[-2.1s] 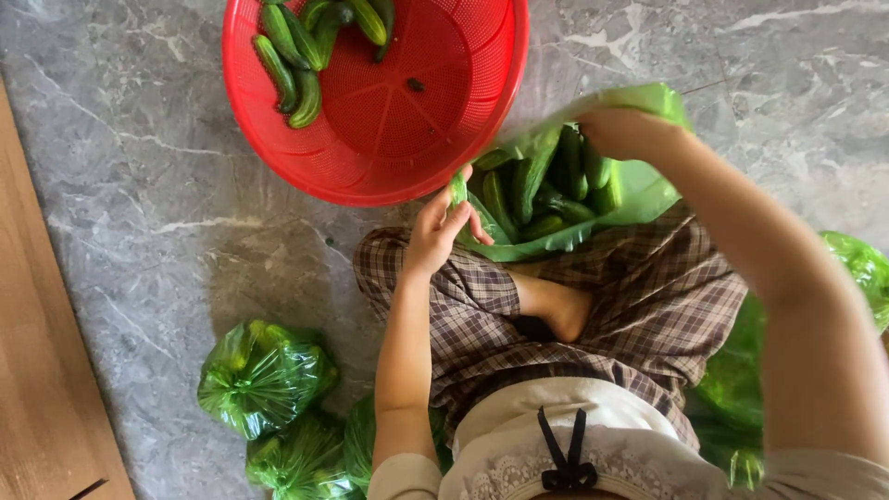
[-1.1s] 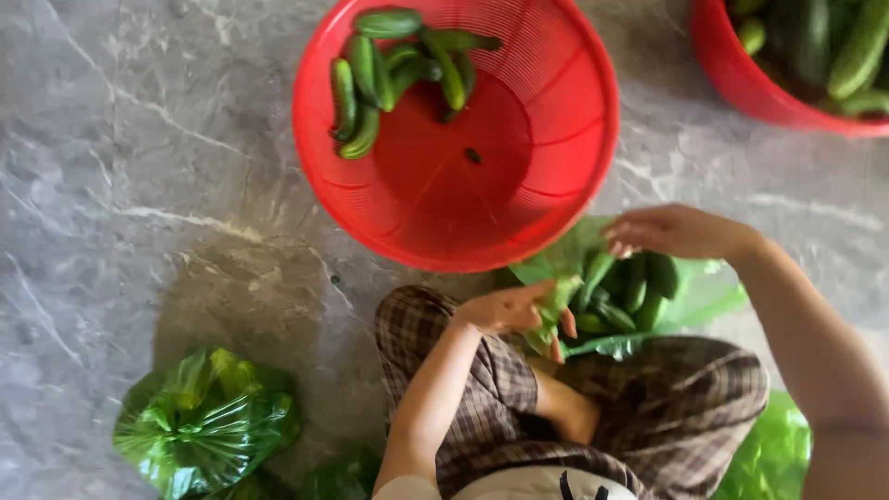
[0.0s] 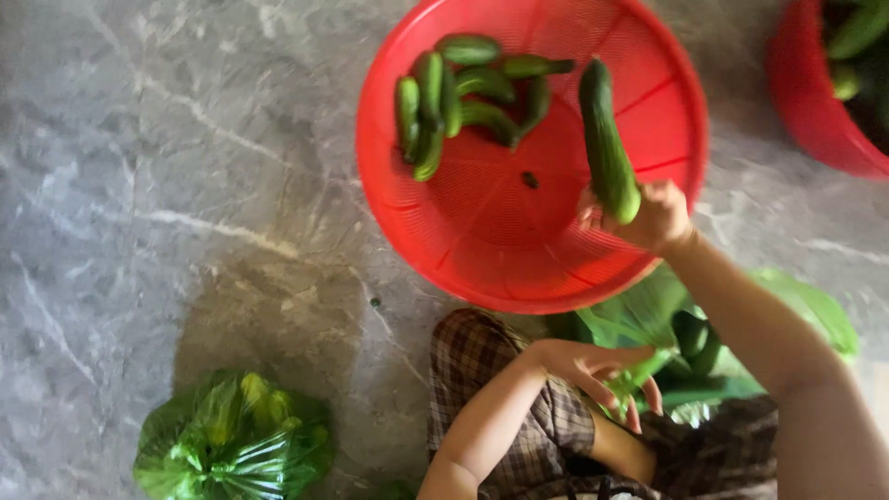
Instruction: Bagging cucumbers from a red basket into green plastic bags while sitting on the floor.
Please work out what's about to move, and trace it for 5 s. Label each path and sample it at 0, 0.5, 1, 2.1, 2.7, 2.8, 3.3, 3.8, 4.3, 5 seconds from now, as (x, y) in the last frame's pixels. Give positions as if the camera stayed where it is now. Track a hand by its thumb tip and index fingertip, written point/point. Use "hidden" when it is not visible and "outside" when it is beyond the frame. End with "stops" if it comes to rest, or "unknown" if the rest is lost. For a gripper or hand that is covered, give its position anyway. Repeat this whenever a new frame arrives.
green plastic bag: (702, 340) (701, 327) (703, 327) (655, 333) (644, 317) (642, 321) (635, 338) (651, 305) (641, 306) (642, 310)
long cucumber: (607, 139) (785, 287) (649, 275) (669, 313) stops
curved cucumber: (489, 118) (489, 118) (489, 118) (489, 118) (466, 106) (486, 125) (707, 276) (714, 437) outside (566, 294)
left hand: (611, 405)/(675, 354) (588, 361)/(626, 290) (593, 339)/(609, 277) (577, 380)/(624, 327) (595, 374)/(642, 333) (598, 366)/(642, 320) (583, 360)/(624, 317) (539, 329)/(561, 285) (549, 321)/(563, 300) (539, 318)/(549, 289)
right hand: (641, 182)/(598, 167) (755, 304)/(734, 255) (621, 288)/(649, 286) (541, 212)/(542, 204) (499, 150)/(489, 141) (507, 168)/(510, 154) (737, 268)/(708, 239) (661, 332)/(659, 334) (600, 488)/(560, 480) (520, 314)/(540, 292)

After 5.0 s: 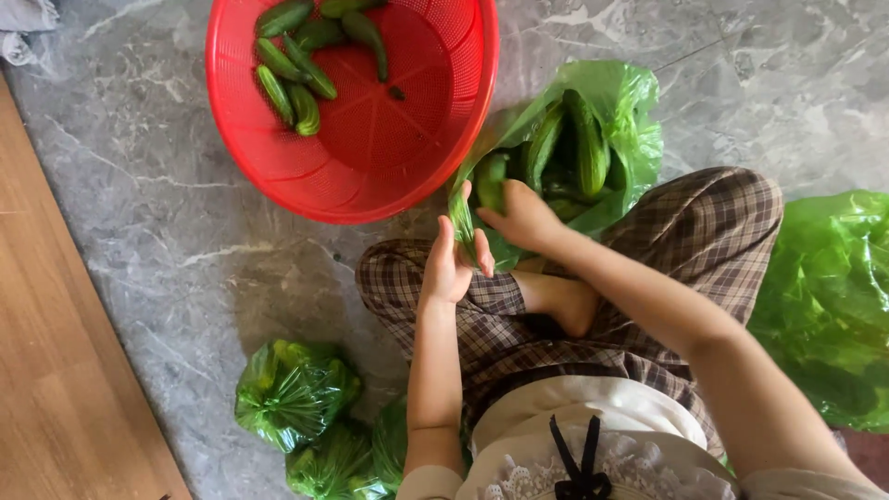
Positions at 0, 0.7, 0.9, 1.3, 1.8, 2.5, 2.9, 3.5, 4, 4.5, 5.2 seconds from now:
green plastic bag: (563, 160) (548, 159) (555, 155) (563, 152) (514, 172) (513, 172) (518, 165) (555, 144) (550, 155) (539, 159) (543, 149)
dark tapered cucumber: (367, 37) (367, 37) (367, 37) (367, 37) (367, 37) (427, 51) (482, 29) (579, 120) (581, 157) (581, 157) hidden
left hand: (435, 217)/(463, 185) (435, 218)/(466, 184) (435, 219)/(468, 185) (431, 220)/(481, 174) (450, 241)/(519, 187) (465, 240)/(534, 185) (451, 231)/(512, 171) (452, 231)/(495, 164) (433, 236)/(495, 173) (430, 237)/(478, 160) (486, 246)/(535, 206)
right hand: (482, 217)/(504, 187) (494, 233)/(493, 211) (491, 230)/(497, 211) (581, 121)/(600, 56) (442, 75)/(454, 70) (451, 57)/(464, 51) (559, 50)/(544, 17) (577, 160)/(598, 147) (609, 206)/(618, 195) (587, 141)/(604, 119) (354, 113)/(343, 89)

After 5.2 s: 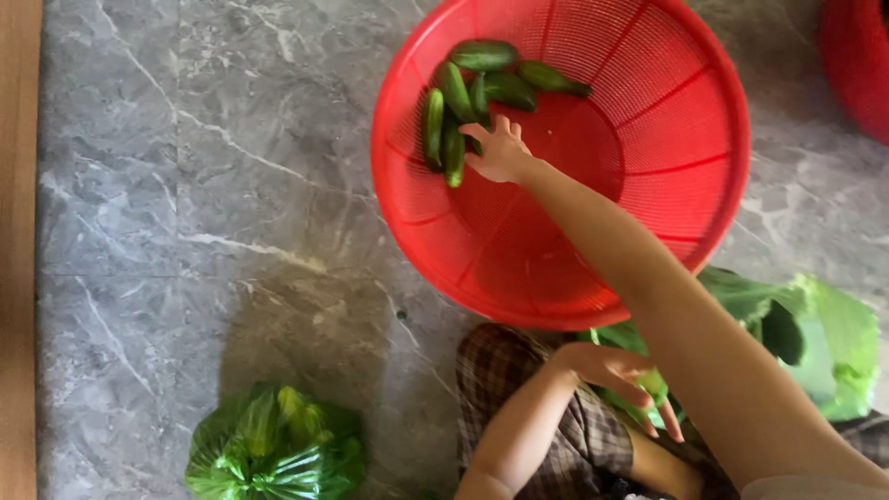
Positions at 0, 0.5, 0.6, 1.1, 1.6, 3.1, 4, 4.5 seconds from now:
green plastic bag: (757, 347) (763, 353) (754, 350) (760, 351) (751, 358) (730, 341) (685, 313) (649, 297)
slim cucumber: (479, 100) (479, 100) (479, 100) (479, 100) (524, 182) (659, 157) hidden hidden
small cucumber: (456, 90) (481, 111) (480, 120) (502, 126) (514, 137) stops
left hand: (644, 409)/(703, 386) (651, 416)/(714, 396) (652, 412)/(708, 398) (658, 425)/(697, 423) (650, 429)/(702, 416) (639, 389)/(693, 352) (574, 331)/(596, 290) (562, 298)/(567, 300)
right hand: (469, 161)/(463, 129) (491, 167)/(493, 152) (503, 173)/(507, 163) (502, 177)/(497, 147) (506, 162)/(527, 144) (617, 156)/(621, 139) (566, 324)/(586, 308) (541, 323)/(556, 302)

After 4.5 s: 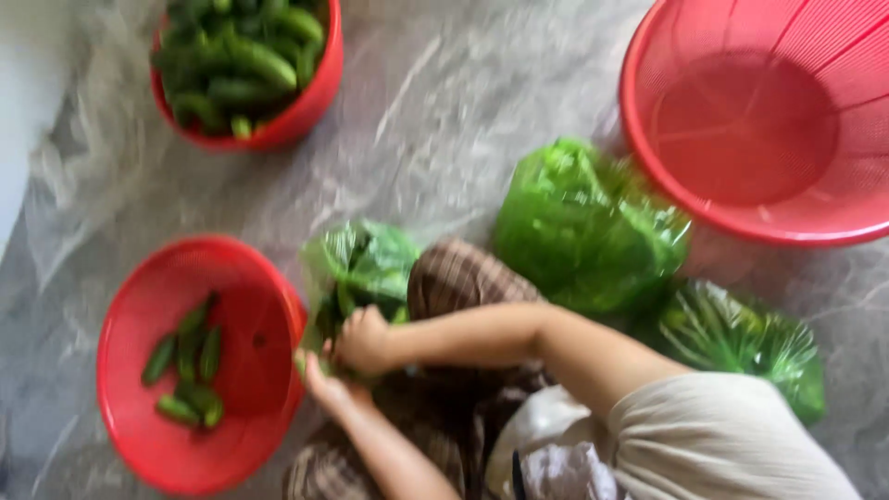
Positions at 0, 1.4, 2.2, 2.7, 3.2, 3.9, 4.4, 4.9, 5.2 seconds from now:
green plastic bag: (358, 285) (376, 275) (377, 269) (367, 304) (348, 298) (332, 293) (346, 281) (360, 276) (352, 283)
red plastic basket: (201, 364) (201, 364) (196, 333) (222, 267) (208, 275) (210, 321) stops
striped cucumber: (178, 410) (178, 410) (178, 410) (178, 410) (178, 410) (303, 343) (257, 311) (362, 311) hidden
left hand: (302, 355)/(318, 346) (321, 365)/(325, 327) (393, 321)/(401, 339) (391, 331)/(412, 320) (381, 345)/(403, 329) (363, 352)/(380, 340) (370, 342)/(373, 320) (349, 371)/(350, 352) (327, 384)/(339, 360)
right hand: (363, 354)/(359, 334) (374, 249)/(408, 227) (326, 391)/(292, 377) (346, 229)/(336, 240) (317, 329)/(306, 320) (331, 312)/(324, 317) (294, 292)/(309, 283) (415, 309)/(407, 287) (418, 327)/(395, 318)

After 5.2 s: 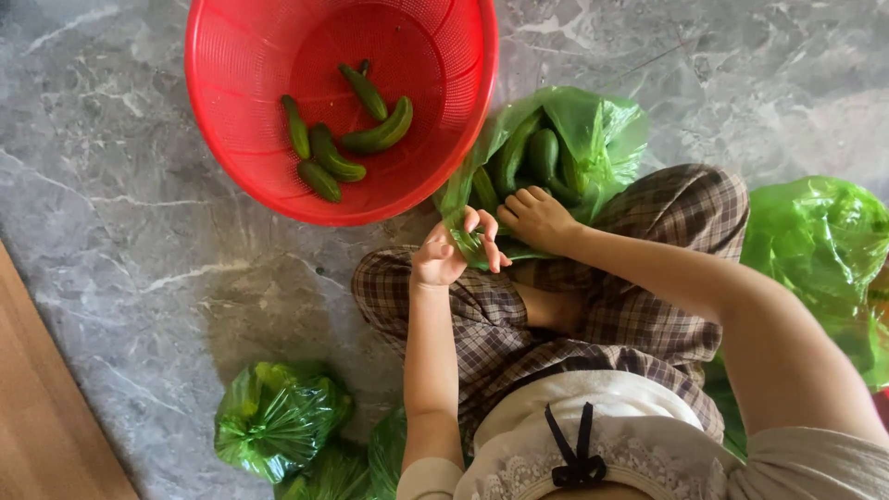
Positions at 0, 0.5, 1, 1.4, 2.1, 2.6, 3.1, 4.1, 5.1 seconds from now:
green plastic bag: (549, 167) (551, 168) (542, 156) (527, 155) (536, 176) (540, 168) (555, 181) (562, 149) (546, 166)
small cucumber: (364, 92) (364, 92) (364, 92) (352, 80) (489, 178) hidden hidden hidden hidden
thick curved cucumber: (382, 133) (382, 133) (382, 133) (382, 133) (382, 133) (382, 133) (382, 133) (406, 132) (514, 169)
left hand: (448, 252)/(466, 232) (448, 259)/(469, 240) (473, 267)/(495, 248) (477, 269)/(498, 252) (433, 235)/(463, 212) (427, 248)/(464, 198) (429, 251)/(467, 195) (458, 234)/(501, 198) (432, 238)/(463, 187)
right hand: (514, 233)/(502, 209) (555, 157)/(559, 129) (416, 150)/(408, 122) (392, 120)/(399, 107) (556, 145)/(537, 142) (457, 238)/(465, 233) (568, 163)/(589, 135) (431, 143)/(419, 143) (493, 213)/(509, 164)

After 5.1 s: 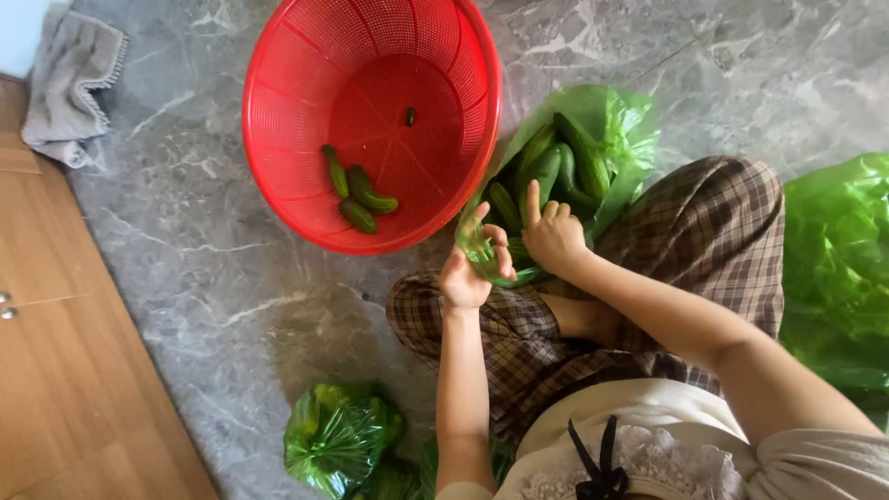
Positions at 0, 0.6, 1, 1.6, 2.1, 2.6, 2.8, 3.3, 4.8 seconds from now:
green plastic bag: (563, 174) (565, 182) (554, 177) (513, 201) (519, 191) (517, 183) (516, 187) (528, 178) (534, 187)
left hand: (458, 254)/(486, 203) (463, 254)/(483, 207) (515, 208)/(476, 176) (556, 191)/(553, 196) (544, 175)/(538, 185) (560, 147)/(552, 143) (567, 156)/(560, 144) (532, 180)/(534, 155) (584, 216)/(564, 224)
right hand: (526, 229)/(534, 180) (511, 239)/(502, 196) (600, 136)/(644, 92) (534, 189)/(549, 186) (558, 188)/(543, 166) (541, 177)/(542, 146) (540, 174)/(545, 163) (551, 196)/(548, 189) (577, 154)/(595, 188)

